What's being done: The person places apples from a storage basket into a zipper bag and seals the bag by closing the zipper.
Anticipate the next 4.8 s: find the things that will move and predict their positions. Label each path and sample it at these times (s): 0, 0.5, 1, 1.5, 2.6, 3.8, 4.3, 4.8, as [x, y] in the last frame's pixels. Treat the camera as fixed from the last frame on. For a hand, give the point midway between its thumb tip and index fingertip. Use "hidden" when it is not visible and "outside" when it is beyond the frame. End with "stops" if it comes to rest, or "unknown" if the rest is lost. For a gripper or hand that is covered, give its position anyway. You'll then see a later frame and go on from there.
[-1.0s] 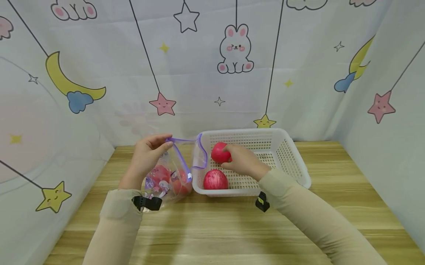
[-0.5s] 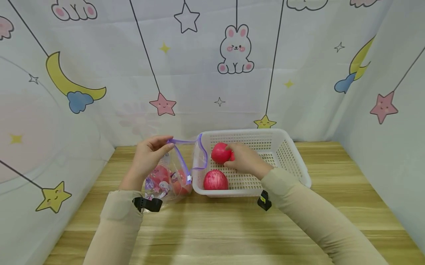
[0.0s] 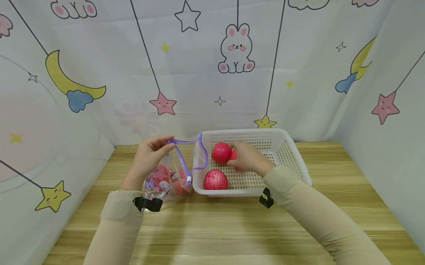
right hand: [224, 155] [227, 154] [230, 152] [231, 150] [233, 151] [235, 153] stops

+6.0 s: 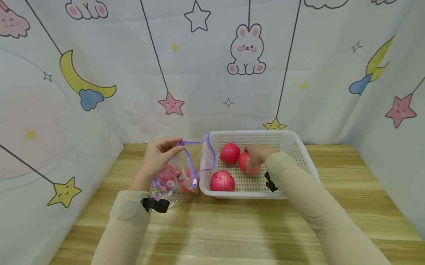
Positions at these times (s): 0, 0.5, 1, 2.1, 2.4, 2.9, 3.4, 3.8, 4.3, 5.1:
red apple with yellow patch: [249, 163] [248, 163] [247, 163] [244, 164] [243, 163] [242, 163] [240, 163] [238, 162] [236, 162] [233, 160]
right hand: [242, 161] [240, 162] [240, 162] [238, 162] [237, 161] [236, 160] [234, 160] [232, 159] [230, 158] [226, 158]

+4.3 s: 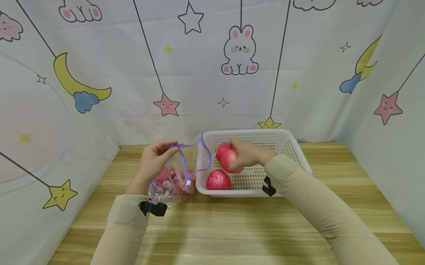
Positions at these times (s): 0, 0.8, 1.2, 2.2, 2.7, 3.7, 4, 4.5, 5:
red apple with yellow patch: [231, 160] [229, 159] [226, 159] [218, 159] [213, 160] [204, 159] [201, 161] [198, 163] [183, 163]
right hand: [225, 157] [221, 157] [219, 158] [212, 157] [208, 158] [200, 157] [196, 159] [193, 160] [192, 161]

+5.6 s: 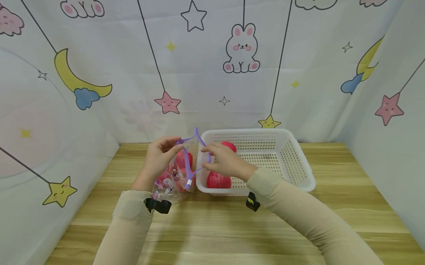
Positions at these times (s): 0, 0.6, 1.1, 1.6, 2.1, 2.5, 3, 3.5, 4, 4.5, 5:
right hand: [199, 158] [205, 158] [207, 159] [208, 165] [210, 168] [212, 172] [213, 177] stops

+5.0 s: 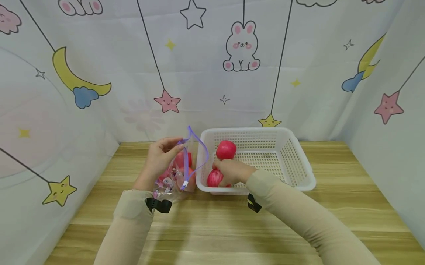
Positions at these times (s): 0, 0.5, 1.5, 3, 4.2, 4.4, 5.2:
red streaked apple: [218, 179] [219, 179] [219, 178] [217, 174] [217, 169] [217, 168] [217, 165]
right hand: [213, 177] [213, 178] [214, 176] [211, 170] [212, 165] [212, 164] [212, 161]

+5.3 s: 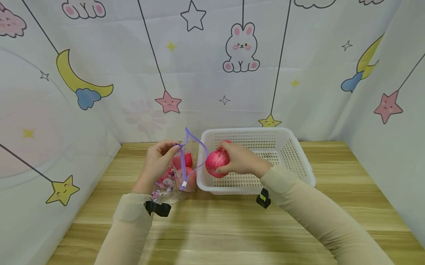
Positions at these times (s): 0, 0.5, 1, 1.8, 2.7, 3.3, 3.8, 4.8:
red streaked apple: [218, 163] [217, 160] [215, 158] [211, 155] [204, 158] [201, 159] [199, 159] [193, 157]
right hand: [213, 161] [212, 157] [210, 155] [206, 153] [199, 156] [194, 158] stops

